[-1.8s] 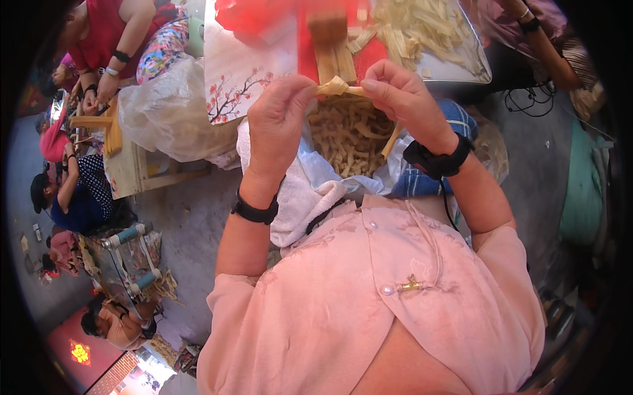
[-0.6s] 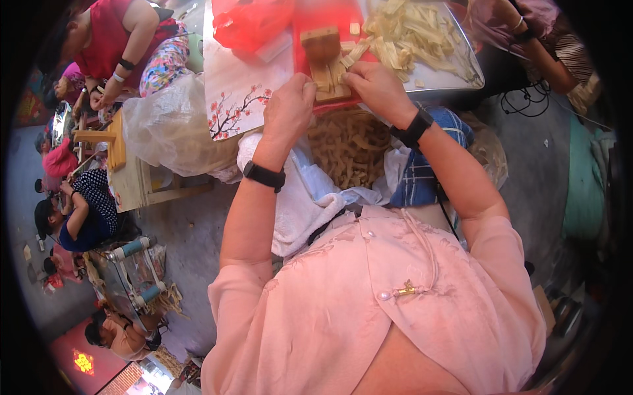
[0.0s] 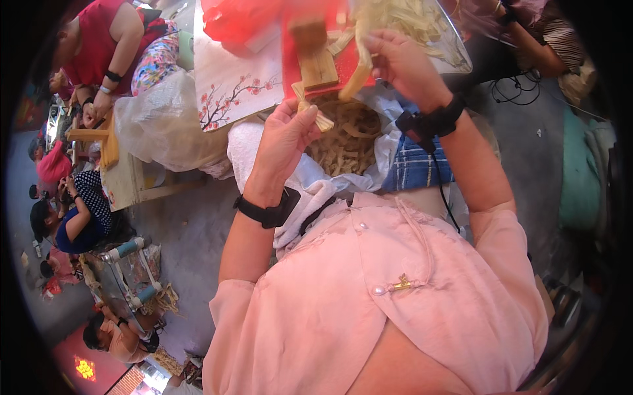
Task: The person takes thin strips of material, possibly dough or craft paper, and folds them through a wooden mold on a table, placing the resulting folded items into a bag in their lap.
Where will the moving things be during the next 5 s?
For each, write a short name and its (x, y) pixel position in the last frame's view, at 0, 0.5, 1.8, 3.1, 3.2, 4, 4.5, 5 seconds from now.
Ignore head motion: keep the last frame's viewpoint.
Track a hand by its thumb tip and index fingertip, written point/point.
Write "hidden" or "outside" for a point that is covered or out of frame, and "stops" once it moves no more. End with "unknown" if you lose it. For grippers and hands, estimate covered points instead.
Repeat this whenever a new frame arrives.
pile of pale yellow strips: (408, 20) (408, 20) (408, 20) (408, 20) (408, 20) (389, 29) (371, 20) (394, 23)
left hand: (309, 105)/(312, 99) (314, 111)/(326, 105) (305, 115)/(307, 112) (289, 124)/(294, 123) (286, 125)/(291, 123) (282, 130)/(289, 129) stops
right hand: (366, 40)/(356, 41) (327, 116)/(318, 112) (314, 122)/(310, 117) (335, 144)/(338, 142) (334, 146)/(337, 142) outside (398, 42)/(386, 51) (371, 47)/(367, 35)

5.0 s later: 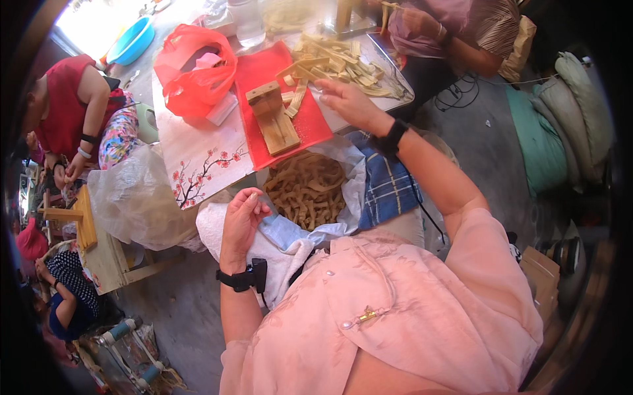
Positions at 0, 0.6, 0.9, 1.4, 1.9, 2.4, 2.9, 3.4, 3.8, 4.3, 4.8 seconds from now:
long pale yellow strip: hidden hidden hidden (291, 190) (363, 302) (308, 185) (315, 156) (250, 188) (283, 191) (289, 207) (285, 188)
left hand: (253, 194)/(260, 191) (256, 191)/(263, 188) (255, 191)/(263, 189) (263, 191)/(281, 198) (270, 189)/(273, 186) (302, 216)/(305, 203) (284, 202)/(317, 197) (253, 192)/(264, 188) (272, 197)/(286, 197) (302, 201)/(307, 195) (278, 184)/(279, 167)
right hand: (322, 99)/(316, 87) (303, 207)/(307, 207) (300, 181)/(298, 174) (300, 205)/(300, 209) (448, 338)/(446, 319) (310, 154)/(285, 178) (334, 192)/(326, 206) (292, 201)/(280, 190) (292, 198)/(279, 189) (292, 203)/(294, 198) (294, 179)/(290, 173)

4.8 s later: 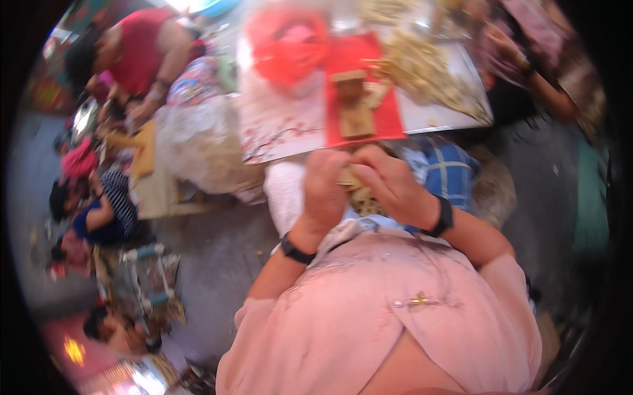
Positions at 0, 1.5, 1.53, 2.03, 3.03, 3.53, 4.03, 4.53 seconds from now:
long pale yellow strip: (348, 178) (362, 177) (363, 176) (353, 145) (352, 137) (356, 171) (344, 188) (352, 169)
left hand: (343, 172)/(348, 158) (351, 183)/(358, 165) (350, 183)/(358, 167) (345, 147)/(349, 144) (335, 130)/(342, 123) (346, 145)/(358, 153) (330, 145)/(336, 157) (343, 167)/(363, 170)
right hand: (358, 173)/(357, 166) (366, 178)/(370, 178) (368, 182)/(374, 181) (366, 150)/(369, 153) (360, 143)/(359, 149) (365, 178)/(363, 177) (351, 192)/(356, 188) (351, 192)/(346, 183)

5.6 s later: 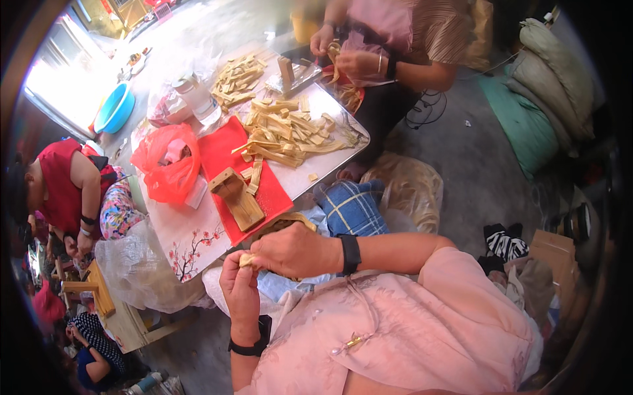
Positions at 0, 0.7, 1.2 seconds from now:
long pale yellow strip: (249, 260) (263, 233) (266, 236)
left hand: (246, 263)/(249, 256) (251, 249)/(247, 243) (261, 249)/(257, 233)
right hand: (258, 265)/(264, 256) (269, 188)/(269, 211) (264, 231)/(271, 239)

